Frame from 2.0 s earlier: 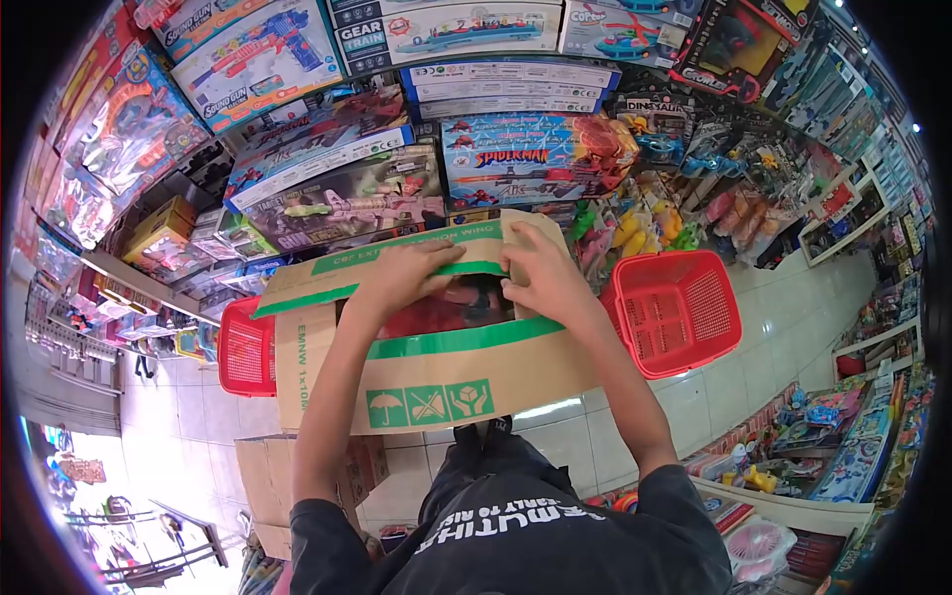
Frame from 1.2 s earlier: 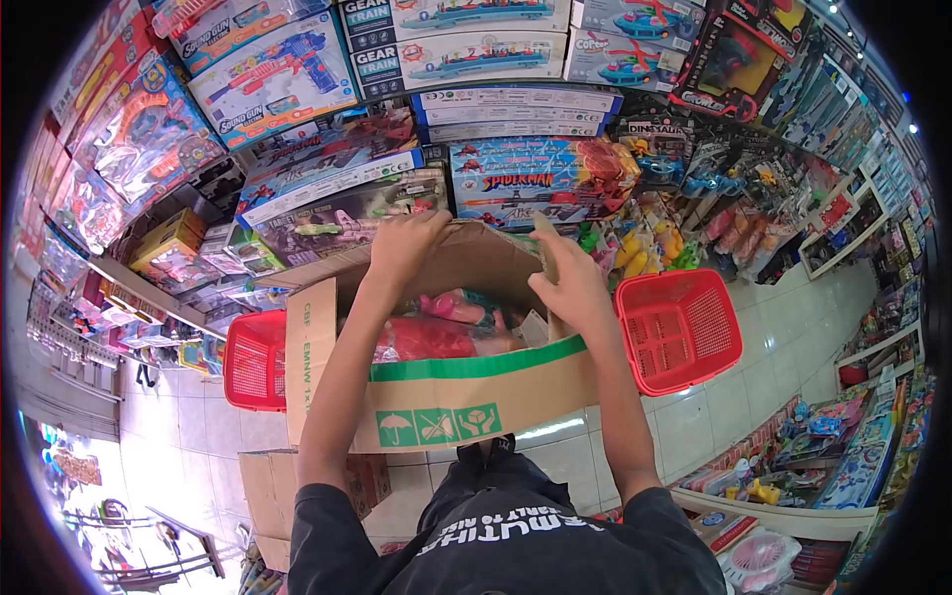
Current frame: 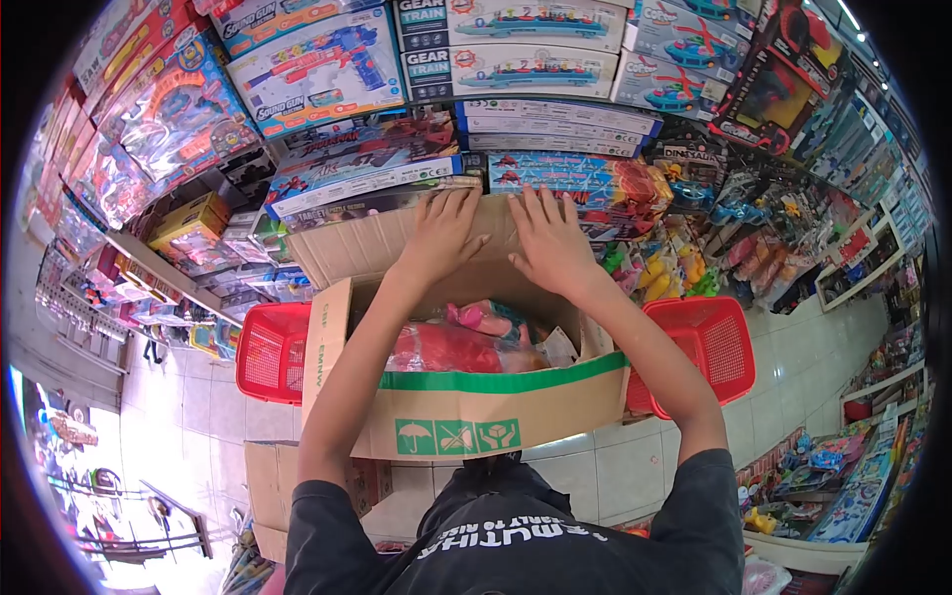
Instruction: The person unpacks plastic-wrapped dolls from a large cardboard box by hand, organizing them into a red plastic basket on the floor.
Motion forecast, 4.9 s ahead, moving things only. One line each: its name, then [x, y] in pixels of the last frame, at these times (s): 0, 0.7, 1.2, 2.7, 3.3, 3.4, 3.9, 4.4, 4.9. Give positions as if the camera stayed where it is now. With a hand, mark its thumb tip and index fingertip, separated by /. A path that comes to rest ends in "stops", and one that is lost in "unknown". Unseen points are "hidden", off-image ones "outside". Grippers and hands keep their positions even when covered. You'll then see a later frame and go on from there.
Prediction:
large cardboard box with green tape: [464, 342] [459, 333] [463, 336] [459, 349] [454, 359] [448, 362] [423, 368] [373, 383] [364, 383]
left hand: [483, 238]/[476, 187] [469, 245]/[463, 207] [475, 265]/[473, 243] [517, 328]/[515, 305] [489, 381]/[491, 355] [467, 400]/[466, 370] [367, 447]/[335, 410] [290, 433]/[275, 405] [290, 430]/[273, 410]
right hand: [518, 252]/[517, 196] [509, 234]/[502, 199] [505, 252]/[504, 233] [545, 348]/[554, 319] [505, 375]/[511, 343] [484, 393]/[493, 351] [390, 445]/[383, 407] [308, 457]/[296, 411] [304, 448]/[289, 413]

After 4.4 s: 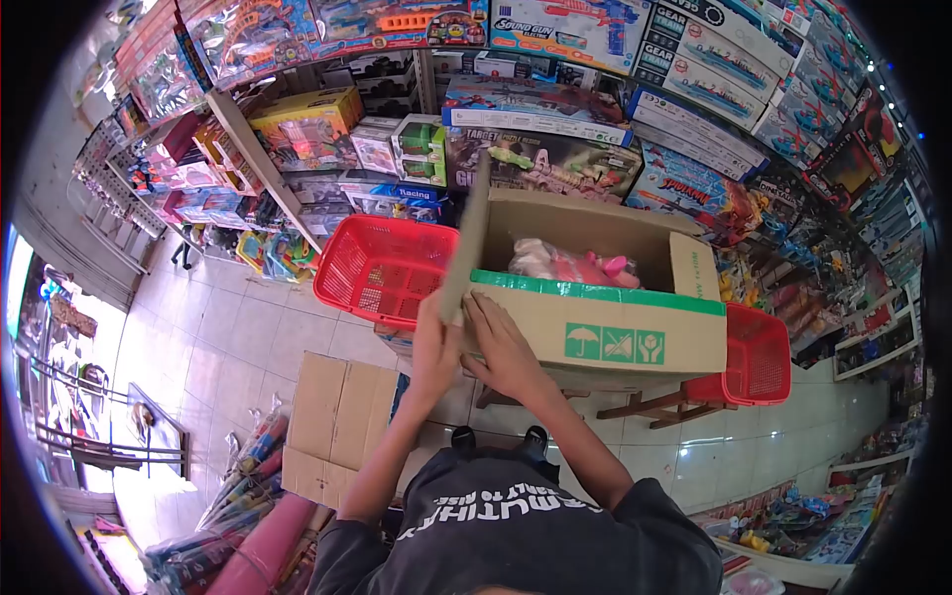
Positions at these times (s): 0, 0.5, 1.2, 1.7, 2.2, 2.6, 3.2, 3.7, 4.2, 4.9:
large cardboard box with green tape: [583, 280] [576, 287] [599, 290] [593, 297] [586, 302] [585, 299] [583, 316] [583, 306] [577, 301] [577, 309]
left hand: [457, 322]/[449, 287] [424, 330]/[409, 304] [460, 319]/[461, 305] [459, 315]/[457, 287] [462, 342]/[469, 325] [439, 352]/[458, 338] [482, 393]/[479, 351] [492, 370]/[479, 347] [512, 377]/[503, 351] [669, 326]/[674, 312]
right hand: [462, 356]/[470, 299] [449, 349]/[451, 303] [452, 349]/[461, 297] [558, 300]/[586, 269] [588, 309]/[612, 293] [617, 384]/[621, 373] [588, 430]/[597, 405] [603, 380]/[607, 368] [603, 379]/[608, 372] [702, 346]/[717, 329]

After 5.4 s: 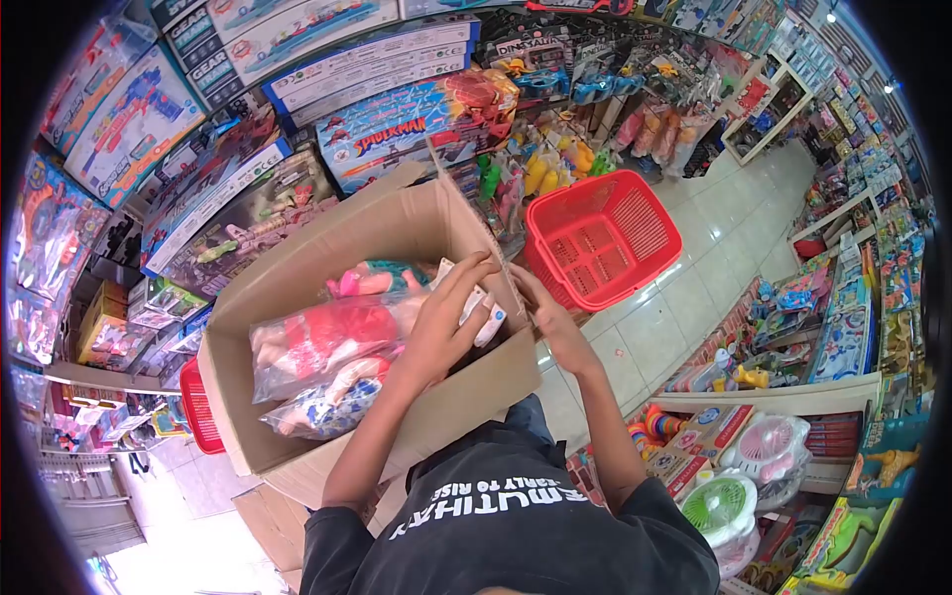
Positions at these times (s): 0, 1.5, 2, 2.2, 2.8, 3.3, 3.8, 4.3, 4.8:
large cardboard box with green tape: [369, 324] [361, 342] [368, 347] stops
bagged blonde doll in red dress: [339, 335] [339, 335] [339, 335] [339, 335] [339, 335] [339, 335] [317, 332] [295, 221] [312, 246]
left hand: [490, 303]/[493, 267] [512, 288]/[505, 260] [456, 471]/[455, 464] [428, 497]/[424, 495] [386, 521]/[395, 510] [301, 390]/[295, 376] [318, 388]/[314, 380] [308, 394]/[305, 381] [338, 442]/[325, 380]
right hand: [525, 314]/[516, 267] [514, 304]/[507, 280] [542, 370]/[539, 373] [515, 411]/[518, 413] [409, 509]/[392, 499] [347, 361]/[317, 323] [348, 350]/[311, 320] [331, 235]/[311, 206] [375, 275]/[409, 217]

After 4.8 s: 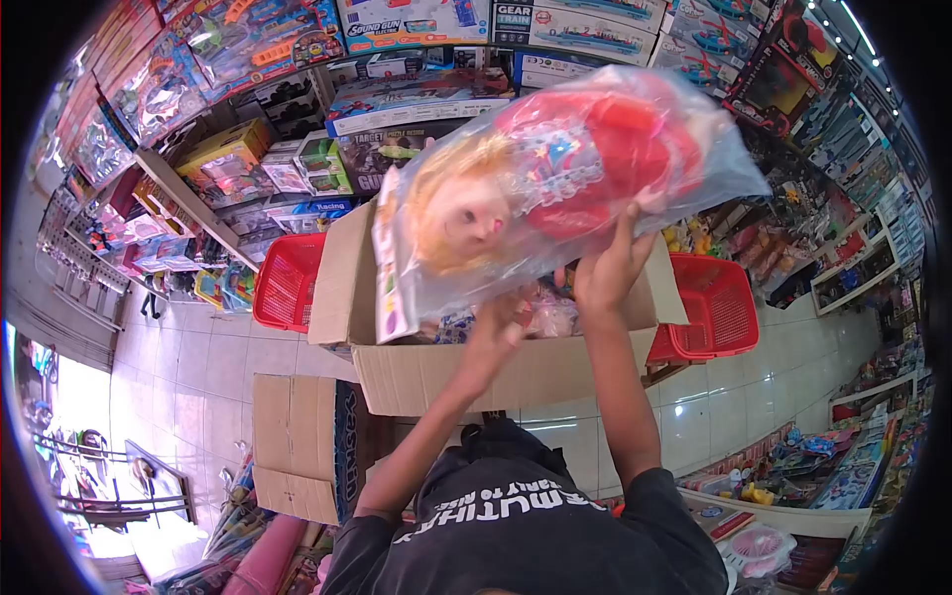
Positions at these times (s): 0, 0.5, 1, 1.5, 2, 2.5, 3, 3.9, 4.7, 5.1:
bagged blonde doll in red dress: [558, 178] [383, 281] [295, 345] [299, 363] [293, 351] [396, 306] [434, 346] [507, 344] [675, 346] [677, 302]
bagged baby doll in blue floral outfit: [528, 315] [528, 315] [505, 313] [505, 306] [570, 282] [588, 342] [553, 331] [653, 350] [772, 361] [767, 311]
bagged baby doll in pink floral outfit: hidden hidden hidden [505, 272] [552, 216] [499, 261] [464, 298] [572, 317] [735, 348] [732, 298]
left hand: [517, 324]/[510, 279] [269, 345]/[271, 305] [181, 416]/[171, 384] [197, 381]/[186, 372] [196, 342]/[180, 334] [322, 251]/[351, 222] [368, 280]/[407, 253] [490, 291]/[509, 260] [700, 331]/[695, 309] [706, 289]/[694, 275]
right hand: [636, 208]/[652, 193] [460, 321]/[457, 297] [533, 330]/[527, 300] [573, 283]/[564, 266] [653, 218]/[657, 212] [577, 190]/[599, 188] [497, 229]/[480, 208] [618, 384]/[589, 289] [762, 382]/[756, 322] [762, 321]/[750, 270]

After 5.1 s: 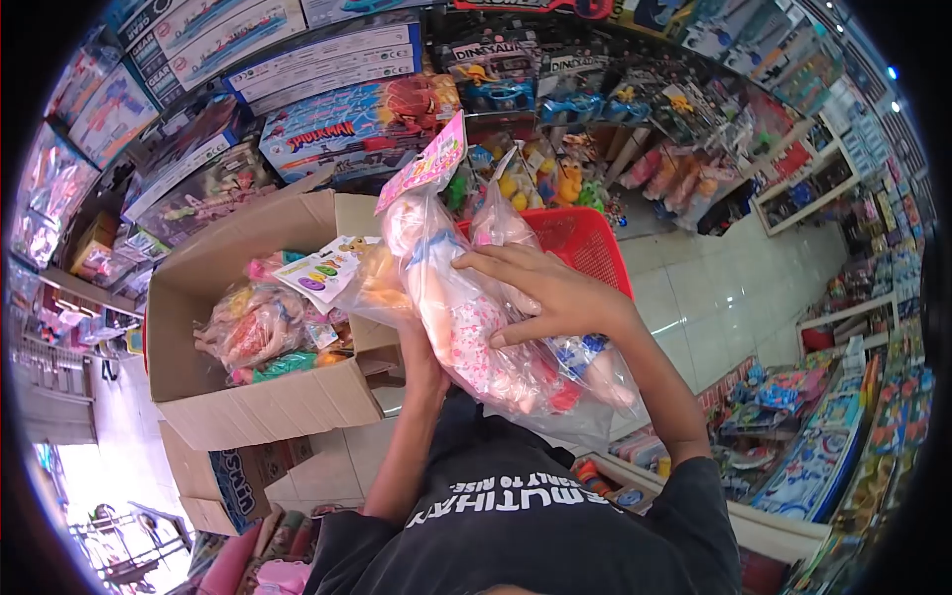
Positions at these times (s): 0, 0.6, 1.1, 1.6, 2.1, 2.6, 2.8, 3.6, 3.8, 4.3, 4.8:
bagged blonde doll in red dress: [409, 309] [422, 310] [454, 346] [491, 386] [477, 420] [480, 411] [479, 413] [491, 379] [501, 348] [502, 340] [475, 376]
bagged baby doll in blue floral outfit: [547, 309] [588, 246] [608, 235] [584, 231] [528, 297] [522, 284] [556, 280] [540, 305] [605, 270] stops
bagged baby doll in pink floral outfit: [454, 305] [484, 280] [465, 351] [445, 425] [449, 482] [450, 469] [448, 475] [447, 429] [467, 382] [546, 255] [527, 265]
left hand: [407, 299]/[417, 272] [451, 284]/[433, 262] unknown
right hand: [497, 345]/[464, 259] [560, 290]/[503, 222] [565, 247]/[541, 230] [545, 221]/[537, 222] [529, 297]/[520, 296] [531, 295]/[513, 278] [551, 274]/[530, 265] [515, 314]/[496, 300] [528, 248]/[503, 241] [588, 281]/[528, 215] [560, 255]/[528, 244]

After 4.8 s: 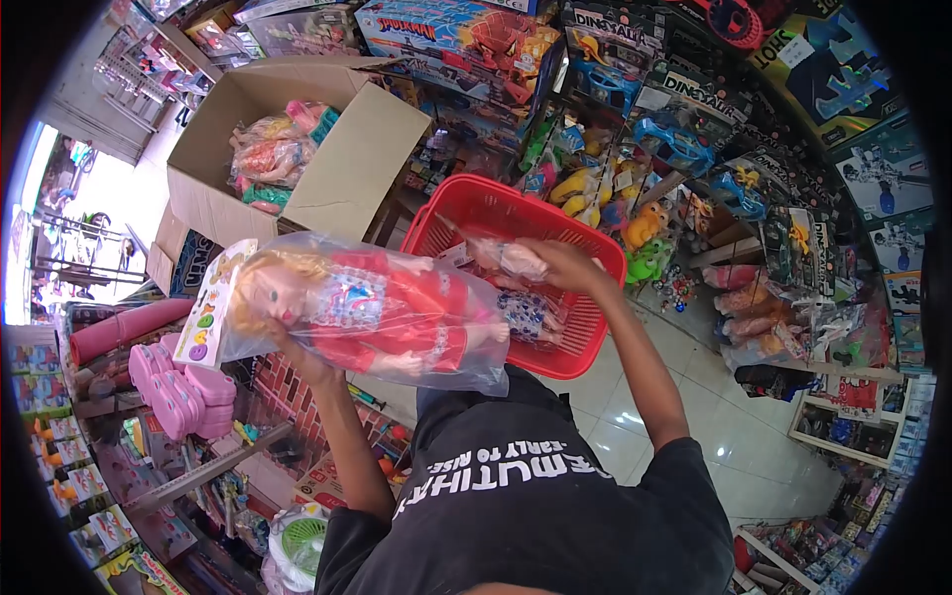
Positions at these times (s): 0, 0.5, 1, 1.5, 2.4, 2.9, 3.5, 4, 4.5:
bagged blonde doll in red dress: [364, 308] [381, 322] [460, 291] [484, 296] [483, 296] [493, 298] [485, 295] stops
bagged baby doll in pink floral outfit: [506, 257] [513, 261] [520, 261] stops
left hand: [264, 322]/[286, 283] [277, 335]/[292, 298] [374, 271]/[385, 243] [405, 280]/[396, 263] [407, 310]/[388, 280] [417, 291]/[422, 260] [410, 318]/[383, 285] [381, 368]/[385, 371] [330, 355]/[334, 353]
right hand: [544, 272]/[519, 238] [526, 283]/[503, 260] [518, 289]/[500, 243] [534, 297]/[517, 256] [452, 299]/[450, 244] [454, 299]/[449, 252] [493, 328]/[495, 300] [473, 379]/[471, 373] [419, 362]/[424, 361]

